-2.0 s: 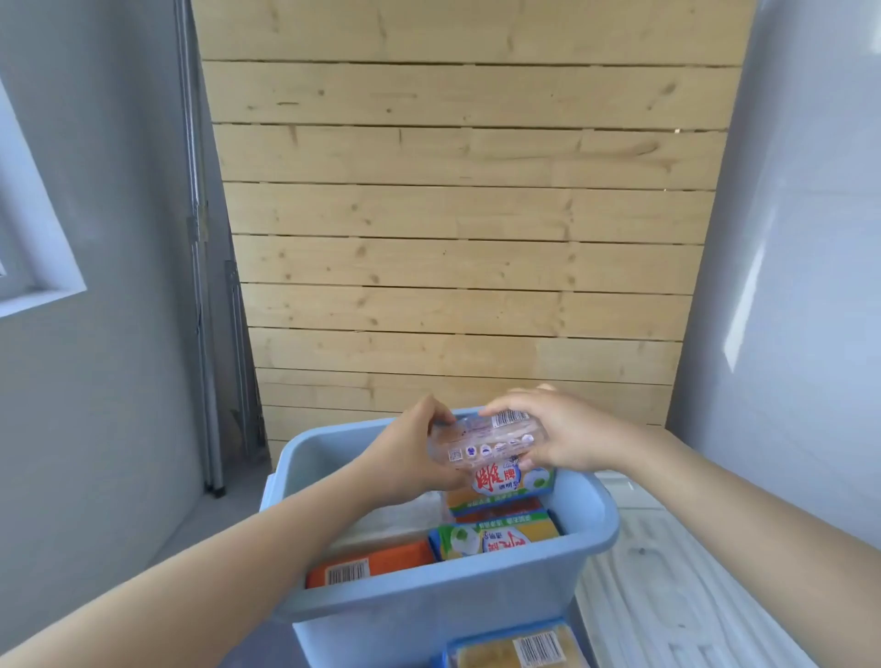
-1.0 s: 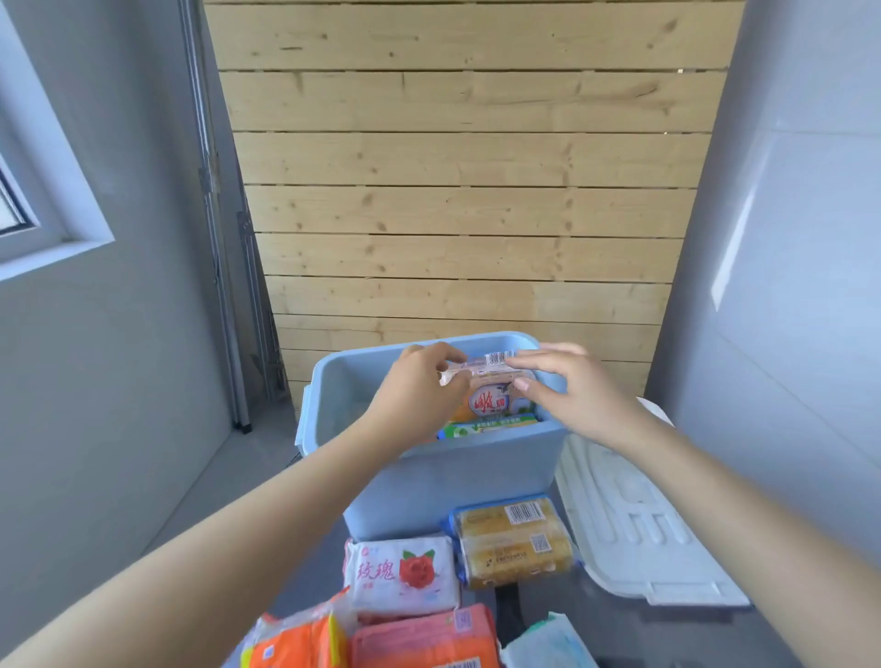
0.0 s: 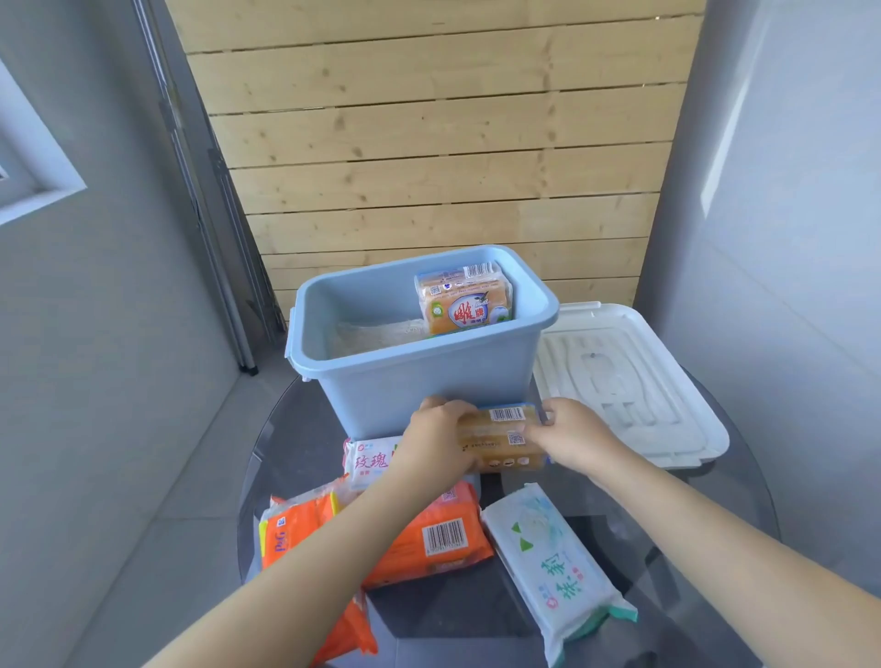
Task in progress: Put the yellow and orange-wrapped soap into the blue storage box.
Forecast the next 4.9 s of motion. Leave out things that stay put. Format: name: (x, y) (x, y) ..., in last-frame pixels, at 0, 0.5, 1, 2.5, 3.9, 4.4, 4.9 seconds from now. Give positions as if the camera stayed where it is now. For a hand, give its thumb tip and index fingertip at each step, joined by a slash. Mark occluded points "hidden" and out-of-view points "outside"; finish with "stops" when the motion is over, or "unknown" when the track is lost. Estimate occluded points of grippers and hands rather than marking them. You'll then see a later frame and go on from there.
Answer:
yellow soap in blue-edged wrapper: (498, 437) (507, 443) (498, 499) (425, 501) (433, 528) (436, 529) (447, 454)
orange-wrapped soap with barcode: (420, 534) (420, 534) (420, 534) (420, 534) (420, 534) (440, 577) (448, 501)
left hand: (478, 458)/(475, 406) (481, 458)/(503, 393) (482, 531)/(487, 439) (400, 574)/(384, 493) (392, 616)/(407, 476) (403, 607)/(420, 503) (416, 529)/(423, 434)
right hand: (516, 424)/(523, 428) (545, 451)/(568, 448) (535, 506)/(551, 493) (414, 502)/(410, 507) (407, 558)/(423, 538) (432, 639)/(422, 488) (464, 534)/(427, 423)

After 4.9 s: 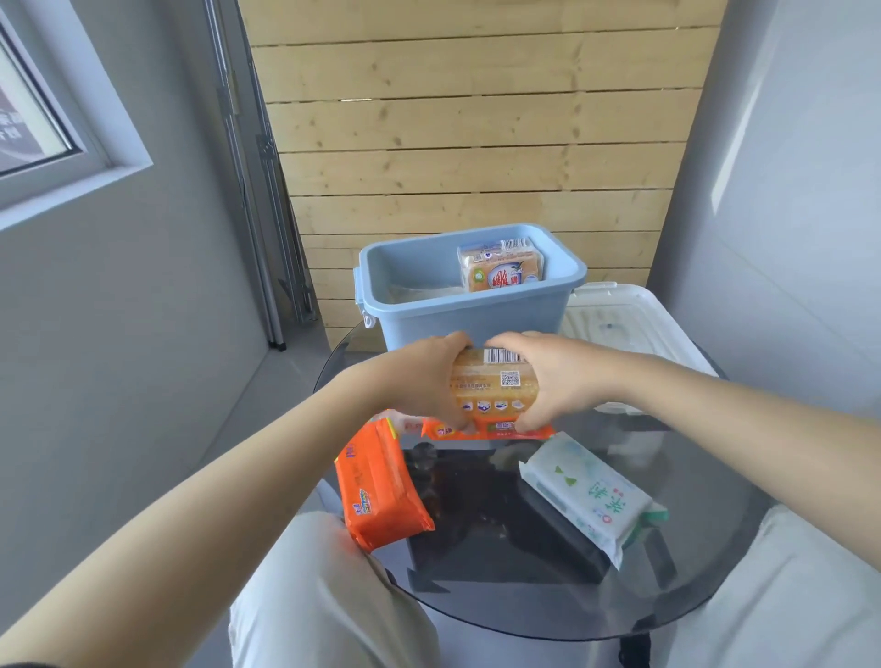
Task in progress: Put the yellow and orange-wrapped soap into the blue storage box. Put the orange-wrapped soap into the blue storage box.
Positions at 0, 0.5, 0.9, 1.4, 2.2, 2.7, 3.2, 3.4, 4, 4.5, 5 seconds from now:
yellow soap in blue-edged wrapper: (491, 381) (481, 214) (437, 233) (430, 263) (432, 253) (417, 258) stops
orange-wrapped soap with barcode: (487, 426) (474, 259) (433, 269) (431, 295) (431, 286) (427, 289) (427, 289) (427, 289) (427, 289) hidden hidden
orange Tide soap: (377, 482) (377, 482) (377, 482) (377, 482) (377, 482) (377, 482) (392, 478) (407, 473) (429, 453) (452, 239) (443, 275)
left hand: (473, 427)/(476, 360) (462, 258)/(466, 199) (425, 266)/(422, 223) (427, 297)/(408, 244) (432, 271)/(419, 236) (403, 388)/(402, 372) (389, 434)/(371, 412) (385, 438)/(362, 439) (397, 424)/(377, 420) (417, 215)/(399, 220) (417, 262)/(392, 282)
right hand: (513, 429)/(480, 350) (502, 260)/(463, 183) (458, 263)/(418, 197) (440, 277)/(426, 229) (439, 255)/(438, 222) (404, 411)/(403, 389) (389, 512)/(385, 438) (447, 464)/(447, 436) (462, 444)/(459, 413) (488, 223)/(495, 193) (457, 275)/(459, 264)

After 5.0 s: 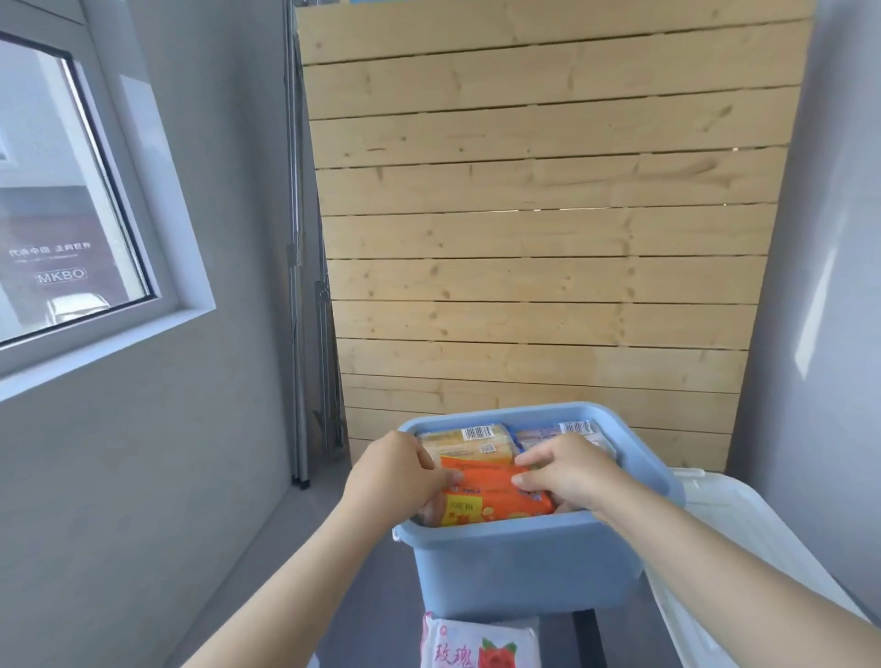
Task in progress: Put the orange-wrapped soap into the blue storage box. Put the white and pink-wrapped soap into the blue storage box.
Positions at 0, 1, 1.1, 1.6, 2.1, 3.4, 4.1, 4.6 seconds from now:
orange Tide soap: (493, 496) (478, 522) stops
white and pink rose soap: (480, 647) (480, 647) (480, 647) (493, 667) outside (596, 513) (577, 499) (572, 497)
white and green wrapped soap: outside outside outside outside outside (608, 472) (581, 473) (581, 474)
left hand: (461, 469)/(429, 494) (516, 584)/(513, 575) (539, 640)/(533, 625) outside/(528, 644) (504, 651)/(526, 655) (574, 462)/(563, 488) (559, 459)/(514, 470) (556, 447)/(529, 437)
right hand: (508, 483)/(510, 463) (572, 625)/(566, 591) outside/(590, 660) outside outside/(530, 613) (655, 457)/(644, 476) (597, 443)/(634, 458) (608, 442)/(595, 429)

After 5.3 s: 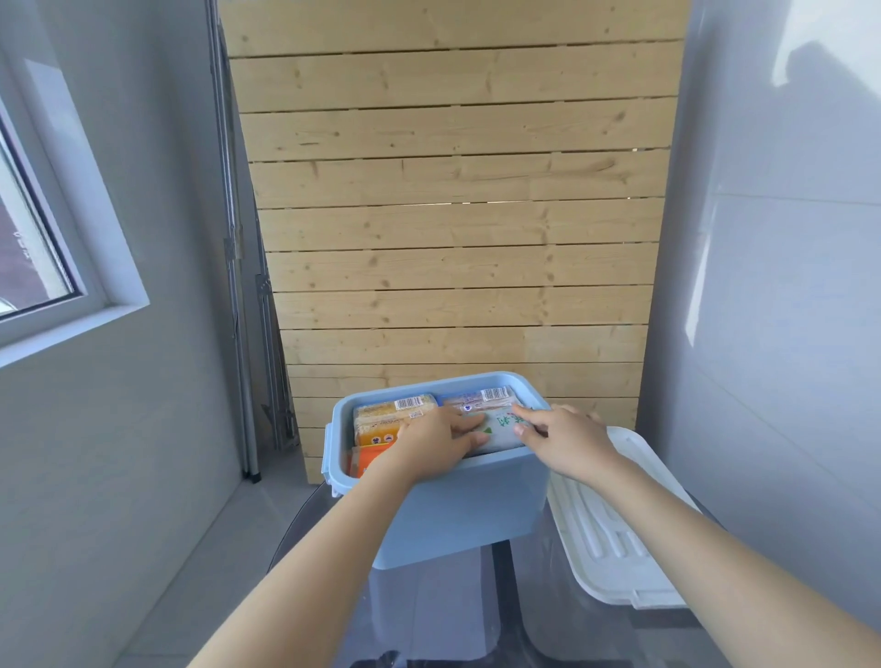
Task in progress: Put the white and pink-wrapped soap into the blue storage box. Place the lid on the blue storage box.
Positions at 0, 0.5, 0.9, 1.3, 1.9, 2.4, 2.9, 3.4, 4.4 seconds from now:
white and green wrapped soap: (493, 428) (495, 432) (498, 439) (512, 439) (512, 439) (512, 439) hidden hidden hidden
white plastic lid with handle: (626, 521) (626, 521) (626, 521) (626, 521) (674, 497) (663, 481) (482, 383) (443, 406) (447, 424)
left hand: (485, 429)/(481, 411) (486, 427)/(484, 410) (529, 453)/(541, 438) (619, 561)/(617, 551) (653, 539)/(653, 550) (625, 411)/(625, 389) (360, 367)/(369, 370) (342, 419)/(336, 444) (349, 427)/(312, 431)
right hand: (515, 417)/(507, 399) (520, 417)/(511, 398) (580, 449)/(565, 431) (637, 549)/(621, 559) (689, 543)/(680, 530) (623, 375)/(615, 357) (542, 398)/(582, 333) (520, 386)/(532, 365) (531, 407)/(531, 407)

